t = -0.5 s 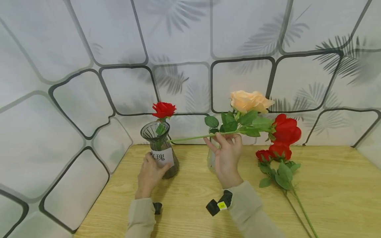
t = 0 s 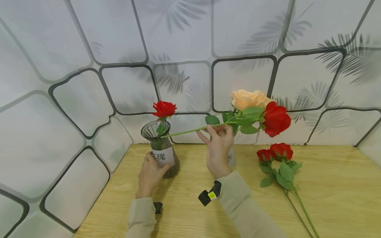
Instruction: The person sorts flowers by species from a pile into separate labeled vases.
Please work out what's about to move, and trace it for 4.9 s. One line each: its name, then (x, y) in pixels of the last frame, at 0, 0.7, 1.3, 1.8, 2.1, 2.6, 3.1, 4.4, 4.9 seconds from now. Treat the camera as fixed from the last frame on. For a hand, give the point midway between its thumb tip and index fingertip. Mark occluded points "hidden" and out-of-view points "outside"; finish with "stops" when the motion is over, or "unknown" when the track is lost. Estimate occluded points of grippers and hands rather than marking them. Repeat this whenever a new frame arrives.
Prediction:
open red rose with light green leaves: (249, 118) (230, 99) (211, 81) (202, 90) (194, 92) (186, 93) (183, 95) (173, 103) (169, 105)
right hand: (213, 126) (195, 117) (184, 111) (179, 118) (174, 119) (171, 121) (174, 113) (168, 122) (168, 124)

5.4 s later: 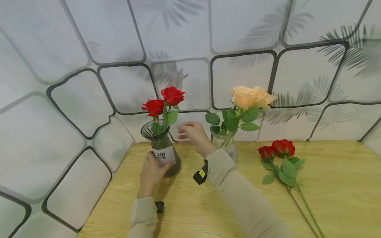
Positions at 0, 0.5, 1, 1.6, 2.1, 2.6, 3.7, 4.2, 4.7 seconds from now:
large red rose with green stem: (289, 168) (289, 168) (289, 168) (289, 168) (289, 168) (289, 168) (289, 168) (293, 169) (297, 170)
right hand: (178, 127) (194, 141) (209, 151) (241, 154) (288, 157) (314, 168) unknown

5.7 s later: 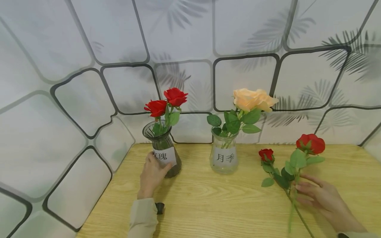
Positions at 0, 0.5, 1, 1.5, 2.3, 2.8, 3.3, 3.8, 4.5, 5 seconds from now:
large red rose with green stem: (299, 161) (304, 156) (309, 154) (306, 150) (285, 143) (275, 137) (261, 129) (250, 122) (214, 97) (181, 99)
right hand: (298, 180) (293, 175) (285, 168) (274, 159) (252, 150) (242, 144) (229, 134) (215, 125) (185, 114) (167, 123)

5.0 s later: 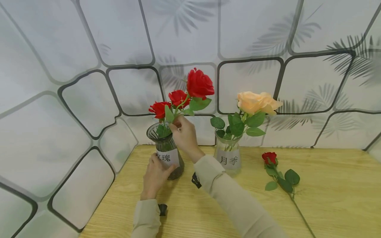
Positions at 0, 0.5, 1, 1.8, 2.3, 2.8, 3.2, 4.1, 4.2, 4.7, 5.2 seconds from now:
large red rose with green stem: (185, 101) (174, 106) (180, 111) (176, 118) stops
right hand: (171, 125) (168, 129) (174, 126) (193, 139) (209, 147) (220, 152) (230, 154) (267, 161) (275, 163) (292, 172) (297, 180)

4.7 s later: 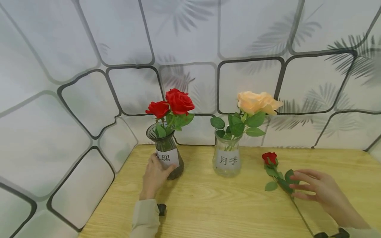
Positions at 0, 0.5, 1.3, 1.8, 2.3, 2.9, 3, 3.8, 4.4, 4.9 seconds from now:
small dark red rosebud with dark leaves: (283, 180) (283, 180) (283, 180) (282, 180) (285, 179) (286, 176) (288, 173) (293, 165) (293, 158) (282, 152)
right hand: (293, 173) (297, 181) (299, 197) (293, 205) (291, 201) (290, 190) (290, 187) (286, 175) (280, 166) (268, 159)

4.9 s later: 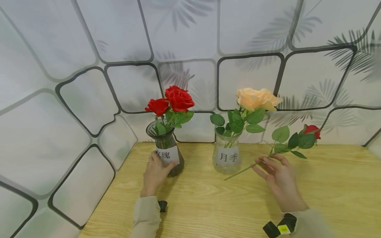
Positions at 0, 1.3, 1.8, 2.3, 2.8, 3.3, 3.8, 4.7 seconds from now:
small dark red rosebud with dark leaves: (282, 149) (267, 139) (258, 135) (250, 130) (247, 122) (233, 114) (221, 110) hidden
right hand: (268, 156) (247, 147) (237, 145) (227, 139) (219, 126) (208, 118) (196, 117) unknown

